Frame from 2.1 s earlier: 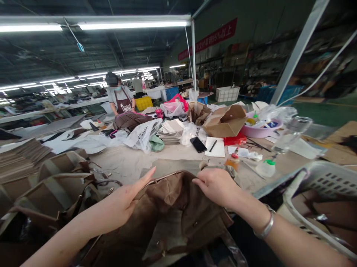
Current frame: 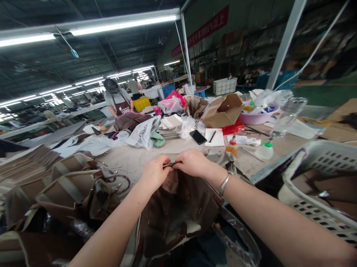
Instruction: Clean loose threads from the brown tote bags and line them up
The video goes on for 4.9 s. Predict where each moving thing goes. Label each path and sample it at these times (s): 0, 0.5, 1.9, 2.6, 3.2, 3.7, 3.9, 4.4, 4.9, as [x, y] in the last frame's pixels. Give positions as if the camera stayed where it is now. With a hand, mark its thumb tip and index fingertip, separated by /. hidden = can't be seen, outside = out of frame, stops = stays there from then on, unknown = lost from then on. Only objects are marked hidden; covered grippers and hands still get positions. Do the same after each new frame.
brown tote bag: [177, 209] [179, 210] [184, 196] [187, 193] stops
left hand: [170, 169]/[171, 163] [166, 173]/[167, 170] [168, 165]/[168, 168] [171, 165]/[170, 168] [168, 165]/[169, 167] [170, 165]/[169, 162] [171, 167]/[166, 154] [171, 163]/[171, 166] [170, 164]/[171, 165]
right hand: [175, 168]/[179, 168] [184, 165]/[187, 167] [184, 163]/[188, 167] [186, 162]/[190, 167] [184, 167]/[181, 161] [180, 161]/[180, 165] [183, 161]/[181, 163] [184, 160]/[182, 163] [180, 164]/[180, 163]

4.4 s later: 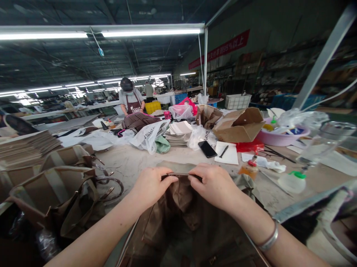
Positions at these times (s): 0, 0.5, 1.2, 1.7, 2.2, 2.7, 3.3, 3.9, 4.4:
brown tote bag: [187, 225] [189, 225] [186, 235] [190, 238] [191, 237] [189, 236] [186, 242] [191, 241] [193, 242]
left hand: [176, 178]/[175, 180] [175, 177]/[175, 179] [168, 182]/[166, 190] [171, 178]/[166, 184] [171, 178]/[169, 179] [172, 177]/[168, 184] [171, 192]/[172, 184] [178, 184]/[180, 185] [179, 187]/[179, 189]
right hand: [193, 176]/[189, 179] [188, 182]/[188, 179] [187, 180]/[193, 184] [185, 188]/[186, 179] [190, 180]/[193, 183] [190, 181]/[187, 179] [189, 184]/[183, 182] [191, 185]/[187, 184] [195, 195]/[188, 186]

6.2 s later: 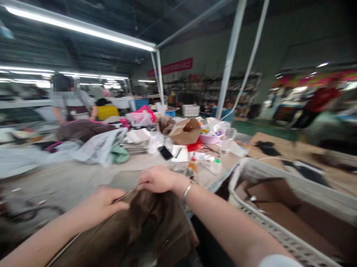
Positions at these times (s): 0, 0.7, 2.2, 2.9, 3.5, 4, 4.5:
brown tote bag: [139, 228] [143, 240] [145, 235] [125, 252] outside [106, 235] [111, 234]
left hand: [136, 198]/[126, 204] [136, 195]/[136, 189] [149, 184]/[145, 187] unknown
right hand: [136, 191]/[142, 190] [137, 187]/[145, 189] [163, 177]/[159, 189] [183, 212]/[177, 200] outside/[159, 225] [150, 242]/[147, 217] outside/[152, 261]

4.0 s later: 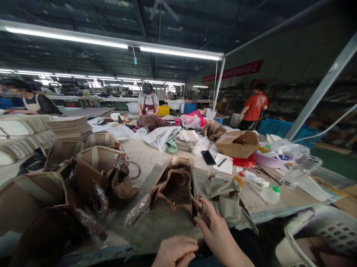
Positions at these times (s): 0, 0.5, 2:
left hand: [189, 248]/[197, 242] [165, 190]/[161, 176] [161, 182]/[163, 177]
right hand: [201, 215]/[199, 198] [208, 236]/[204, 226] [177, 169]/[182, 172]

